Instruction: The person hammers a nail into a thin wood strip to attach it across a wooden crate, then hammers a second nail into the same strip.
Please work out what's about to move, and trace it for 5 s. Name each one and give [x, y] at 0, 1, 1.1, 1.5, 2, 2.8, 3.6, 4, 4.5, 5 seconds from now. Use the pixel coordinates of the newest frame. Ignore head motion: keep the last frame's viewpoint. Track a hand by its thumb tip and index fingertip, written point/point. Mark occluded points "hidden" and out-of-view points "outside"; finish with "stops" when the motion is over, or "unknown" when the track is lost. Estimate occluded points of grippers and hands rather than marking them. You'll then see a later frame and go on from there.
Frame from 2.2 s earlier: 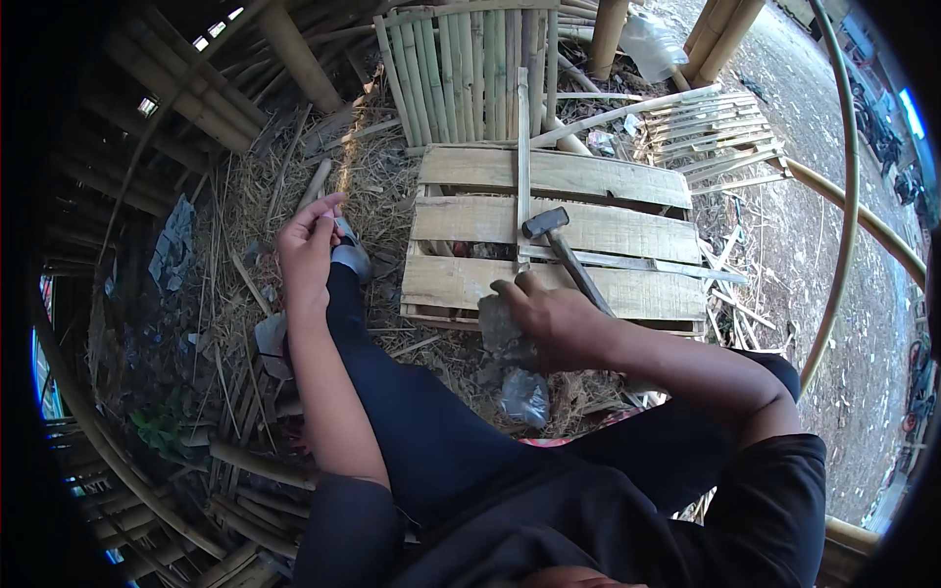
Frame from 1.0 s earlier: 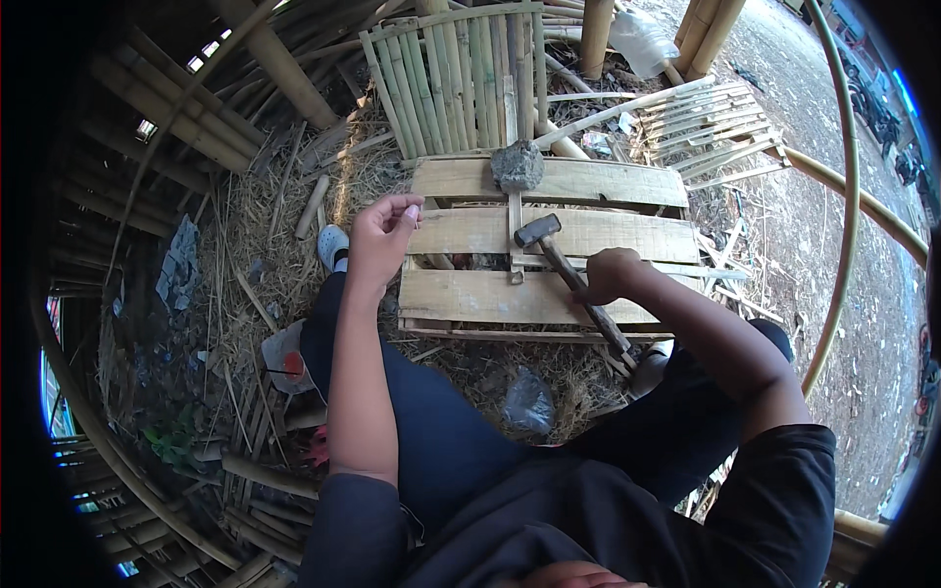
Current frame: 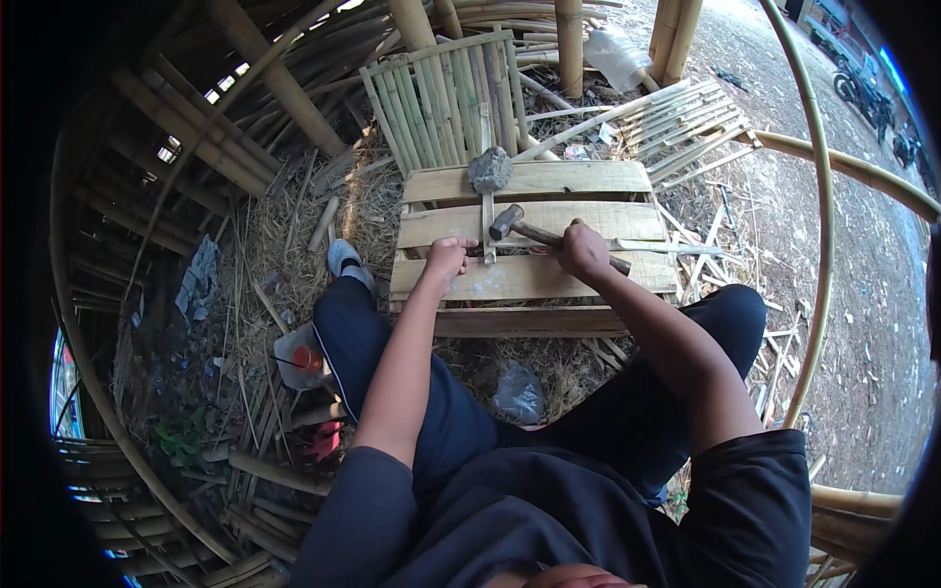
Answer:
left hand: [462, 250]/[475, 244] [474, 248]/[482, 242] [473, 248]/[481, 243] [474, 247]/[481, 243] [477, 243]/[475, 230] [483, 237]/[483, 231] [486, 243]/[483, 235] [490, 246]/[487, 238] [493, 249]/[488, 245] [495, 254]/[489, 249]
right hand: [551, 249]/[569, 246] [551, 254]/[568, 248] [550, 255]/[566, 248] [549, 255]/[566, 245] [550, 257]/[567, 251] [550, 258]/[567, 254] [547, 259]/[564, 253] [544, 260]/[565, 257] [550, 252]/[568, 246] [564, 247]/[591, 259]

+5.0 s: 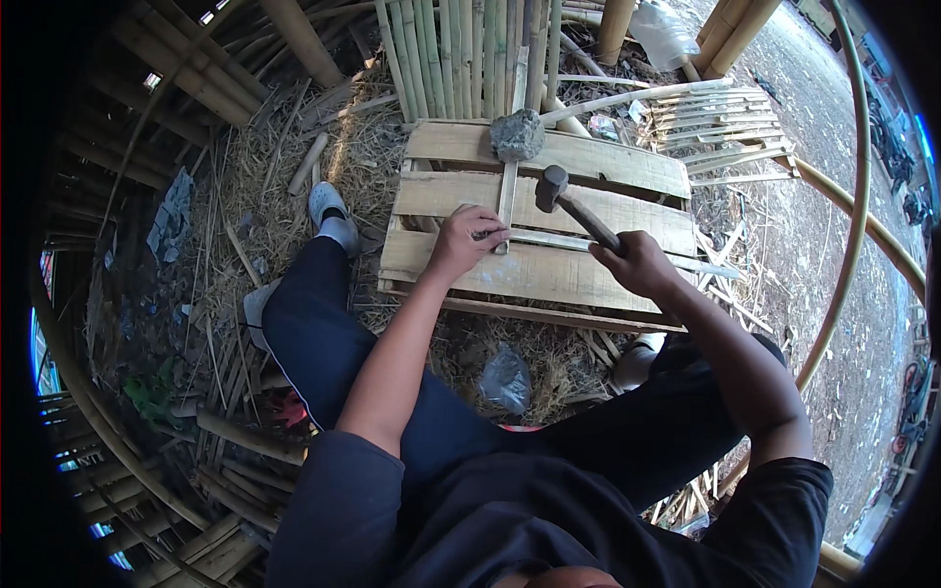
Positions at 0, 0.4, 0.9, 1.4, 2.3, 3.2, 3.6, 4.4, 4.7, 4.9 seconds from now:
wooden-handled hammer: [585, 219] [560, 244] [567, 236] [552, 255] [548, 265] [552, 254] [555, 251] [565, 228] [603, 203] [613, 203]
right hand: [592, 247]/[616, 263] [566, 266]/[595, 278] [564, 259]/[587, 271] [558, 276]/[582, 287] [551, 288]/[573, 301] [553, 281]/[576, 298] [555, 274]/[577, 292] [569, 255]/[596, 273] [603, 232]/[626, 259] [612, 230]/[632, 258]

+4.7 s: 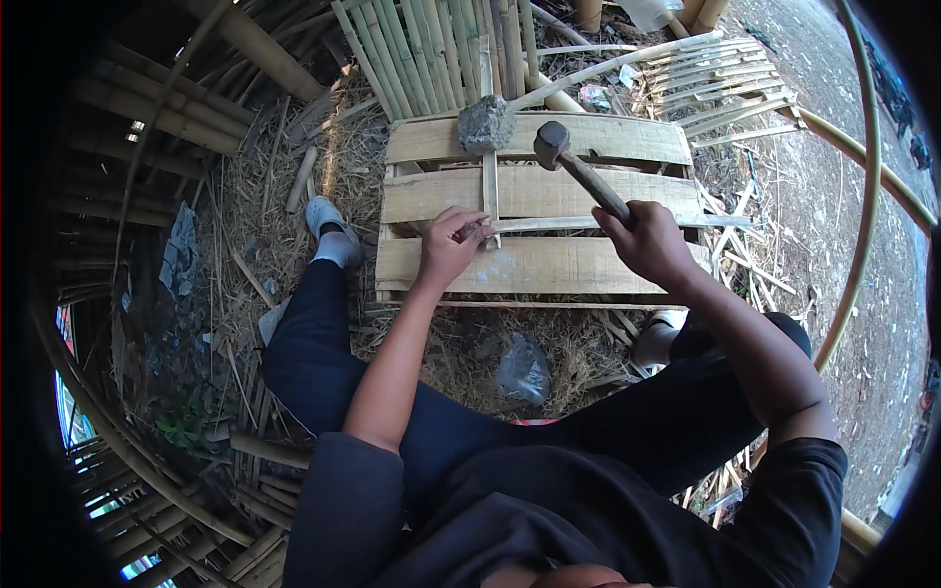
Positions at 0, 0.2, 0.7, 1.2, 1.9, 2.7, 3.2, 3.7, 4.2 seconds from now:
wooden-handled hammer: [593, 182] [603, 181] [619, 144] [628, 127] [523, 197] [523, 197] [524, 196] [522, 203] [521, 183]
left hand: [491, 229]/[487, 216] [485, 226]/[481, 214] [555, 238]/[563, 214] [623, 194]/[614, 160] [633, 197]/[620, 181] [631, 195]/[617, 185] [628, 197]/[618, 183] [626, 196]/[616, 194] [630, 196]/[618, 190]
right hand: [596, 215]/[626, 239] [605, 211]/[632, 238] [620, 176]/[645, 206] [624, 153]/[650, 185] [547, 207]/[572, 181] [544, 208]/[567, 182] [545, 201]/[566, 177] [545, 211]/[567, 183] [543, 192]/[565, 180]

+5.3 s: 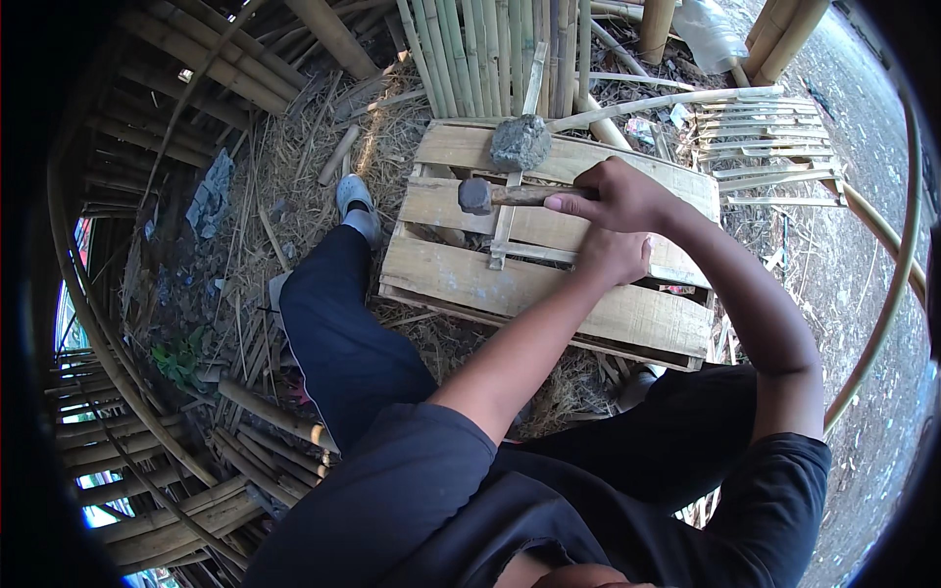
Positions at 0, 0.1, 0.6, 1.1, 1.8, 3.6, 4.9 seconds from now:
wooden-handled hammer: [529, 196] [535, 164] [705, 202] [713, 225] [546, 225] [576, 215] [557, 221]
left hand: [649, 240]/[639, 230] [650, 236]/[643, 213] [633, 244]/[643, 223] [641, 288]/[656, 245] [633, 237]/[622, 213] stops
right hand: [551, 212]/[598, 211] [556, 189]/[619, 205] [715, 215]/[702, 279] [716, 257]/[700, 322] [589, 216]/[591, 204] [594, 210]/[589, 196] [589, 205]/[586, 193]

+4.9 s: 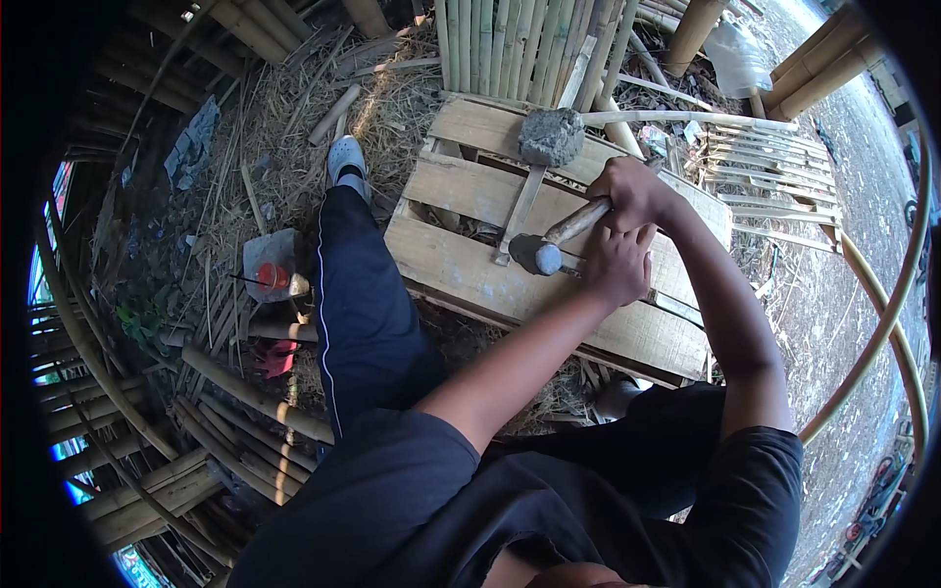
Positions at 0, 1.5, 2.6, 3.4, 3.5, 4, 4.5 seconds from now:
wooden-handled hammer: [576, 223] [604, 218] [610, 221] [594, 216] [604, 191] [690, 183] [658, 214]
left hand: [649, 252]/[646, 227] [652, 257]/[650, 228] [656, 262]/[657, 228] [662, 260]/[664, 221] [661, 257]/[665, 215] [639, 264]/[660, 256] [504, 236]/[513, 212]
right hand: [612, 214]/[612, 201] [616, 224]/[614, 208] [625, 220]/[615, 207] [631, 207]/[628, 196] [639, 188]/[638, 179] [685, 218]/[707, 231] [656, 240]/[672, 234]

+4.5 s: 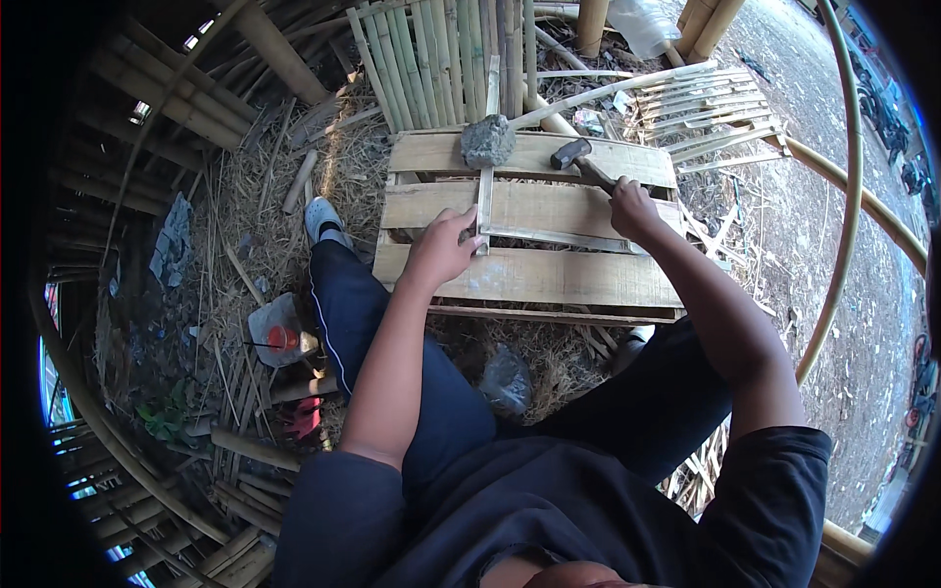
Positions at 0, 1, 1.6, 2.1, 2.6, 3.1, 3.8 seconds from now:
left hand: [475, 238]/[477, 216] [484, 233]/[487, 214] [492, 231]/[496, 214] [484, 235]/[480, 225] [504, 228]/[484, 237] [497, 230]/[477, 218] [505, 228]/[478, 217]
right hand: [610, 202]/[622, 192] [544, 236]/[542, 230] [536, 234]/[540, 226] [532, 250]/[518, 234] [543, 210]/[552, 200] [611, 197]/[617, 185] [484, 166]/[498, 120]

